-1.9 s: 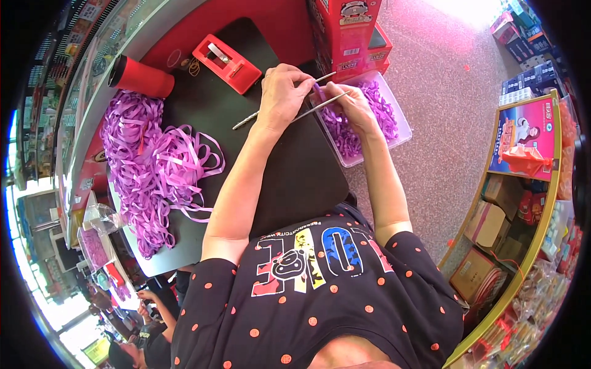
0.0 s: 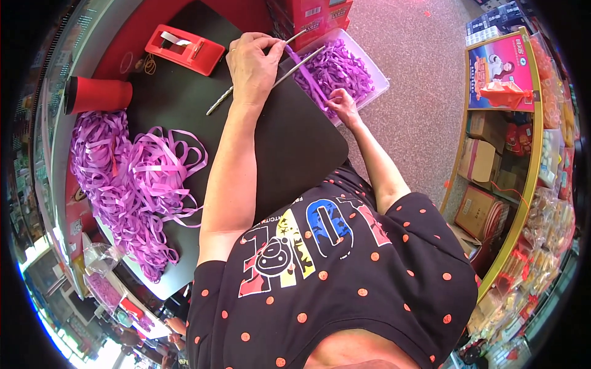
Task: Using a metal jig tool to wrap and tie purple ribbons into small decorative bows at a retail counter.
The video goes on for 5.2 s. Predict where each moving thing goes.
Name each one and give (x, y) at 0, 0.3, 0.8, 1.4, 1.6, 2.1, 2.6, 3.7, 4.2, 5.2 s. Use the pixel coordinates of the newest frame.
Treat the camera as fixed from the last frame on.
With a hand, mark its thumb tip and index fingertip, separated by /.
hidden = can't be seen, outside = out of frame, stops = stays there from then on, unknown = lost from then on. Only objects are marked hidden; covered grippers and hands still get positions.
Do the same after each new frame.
purple ribbon loop: (308, 77) (310, 81) (329, 96) (315, 79) (310, 71) (296, 65) (297, 68) (337, 105) (345, 114) (270, 24)
left hand: (283, 44)/(279, 44) (283, 43)/(278, 44) (284, 40)/(278, 39) (281, 40)/(276, 41) (280, 41)/(275, 41) (281, 45)/(274, 45) (281, 44)/(274, 45) (283, 41)/(277, 38) (290, 41)/(280, 41) (282, 56)/(282, 46)
right hand: (328, 101)/(330, 95) (336, 129)/(334, 123) (368, 158)/(367, 149) (342, 116)/(343, 116) (334, 102)/(336, 96) (311, 81)/(310, 76) (312, 92)/(314, 88) (379, 182)/(382, 172) (394, 195)/(391, 189) outside

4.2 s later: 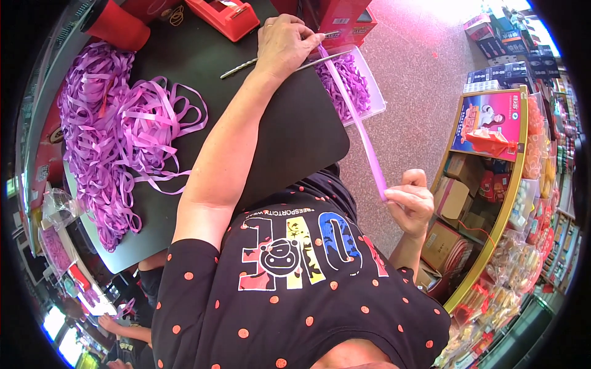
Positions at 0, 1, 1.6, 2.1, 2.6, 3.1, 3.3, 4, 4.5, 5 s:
purple ribbon loop: (354, 114) (305, 16) (328, 60) (334, 82) (340, 71) (313, 28) (312, 36) (324, 55) (323, 50) (326, 51)
left hand: (318, 37)/(308, 34) (307, 47)/(310, 39) (305, 46)/(312, 38) (306, 45)/(312, 37) (306, 45)/(311, 36) (305, 47)/(308, 38) (306, 46)/(308, 38) (324, 25)/(327, 19) (347, 62)/(358, 64) (322, 54)/(348, 49)
right hand: (384, 200)/(384, 192) outside (309, 56)/(297, 53) (384, 123)/(369, 107) (411, 106)/(391, 72) outside outside (356, 66)/(343, 65) (354, 39)/(344, 43) (351, 41)/(345, 45)

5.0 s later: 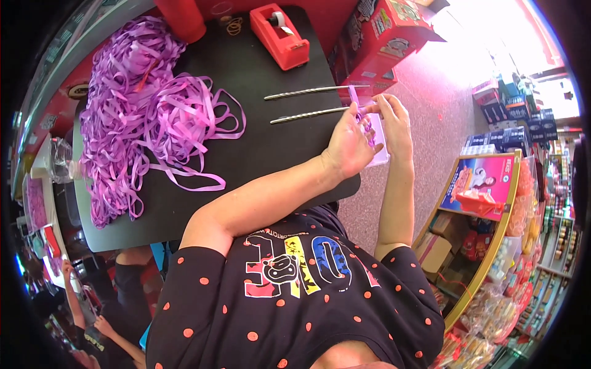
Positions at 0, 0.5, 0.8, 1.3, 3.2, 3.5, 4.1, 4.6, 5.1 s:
piece of clear tape: hidden hidden (290, 30) (302, 38) (377, 131) (380, 128) hidden hidden hidden
left hand: (352, 102)/(374, 103) (353, 103)/(376, 103) (352, 103)/(369, 108) (352, 102)/(369, 107) (377, 126)/(361, 106) stops
right hand: (376, 96)/(370, 98) (303, 29)/(303, 33) (293, 31)/(297, 38) (310, 42)/(311, 45) (380, 137)/(381, 130) (385, 130)/(383, 123) (396, 115)/(394, 114) (354, 97)/(356, 97) (361, 98)/(360, 101)

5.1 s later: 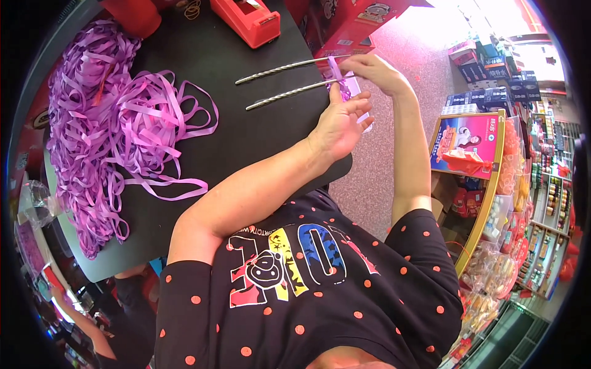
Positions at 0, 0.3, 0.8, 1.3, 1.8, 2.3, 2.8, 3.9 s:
left hand: (364, 101)/(345, 77) (364, 103)/(338, 82) (361, 104)/(340, 81) (363, 109)/(348, 80) (362, 110)/(349, 79) (358, 108)/(351, 79) (356, 109)/(346, 79) (370, 115)/(348, 77)
right hand: (342, 69)/(341, 72) (328, 69)/(318, 69) (337, 72)/(326, 73) (344, 65)/(341, 72) (356, 62)/(349, 68) (337, 69)/(331, 72) (328, 73)/(320, 79) (339, 58)/(325, 62)

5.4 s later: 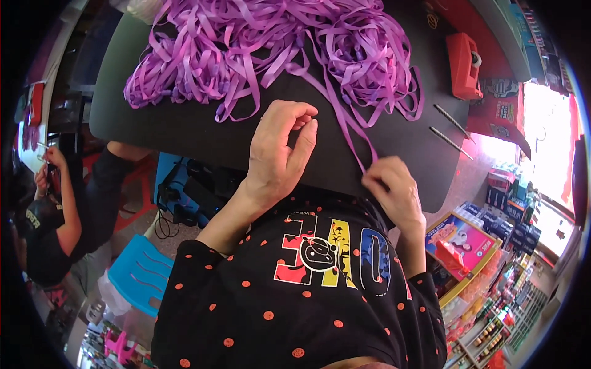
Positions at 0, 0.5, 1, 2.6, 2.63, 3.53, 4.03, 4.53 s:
purple ribbon loop: (349, 125) (380, 204) (380, 204) (429, 244) (433, 245) (480, 166) (465, 135) (464, 134)
left hand: (313, 126)/(312, 112) (311, 121)/(314, 111) (306, 117)/(306, 110) (447, 232)/(444, 228) (456, 234)/(455, 231) (489, 156)/(486, 150) (471, 127)/(472, 118) (469, 127)/(469, 124)
right hand: (370, 184)/(375, 178) (440, 206)/(441, 205) (398, 193)/(400, 178) (425, 233)/(445, 217) (436, 235)/(456, 221) (479, 166)/(479, 161) (459, 140)/(456, 134) (457, 136)/(455, 131)

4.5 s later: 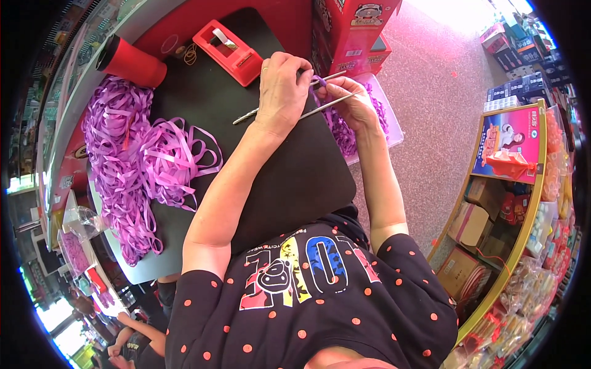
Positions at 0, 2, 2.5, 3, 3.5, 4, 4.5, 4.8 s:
purple ribbon loop: (318, 85) (324, 106) (325, 99) (325, 109) (326, 107) (325, 117) (328, 121) (332, 126)
left hand: (311, 72)/(309, 69) (317, 83)/(313, 80) unknown
right hand: (330, 85)/(326, 83) (334, 123)/(335, 120) (337, 108)/(334, 107) (333, 128)/(332, 126) (334, 123)/(334, 119) (336, 146)/(334, 144) (342, 163)/(340, 158) (348, 179)/(347, 172)

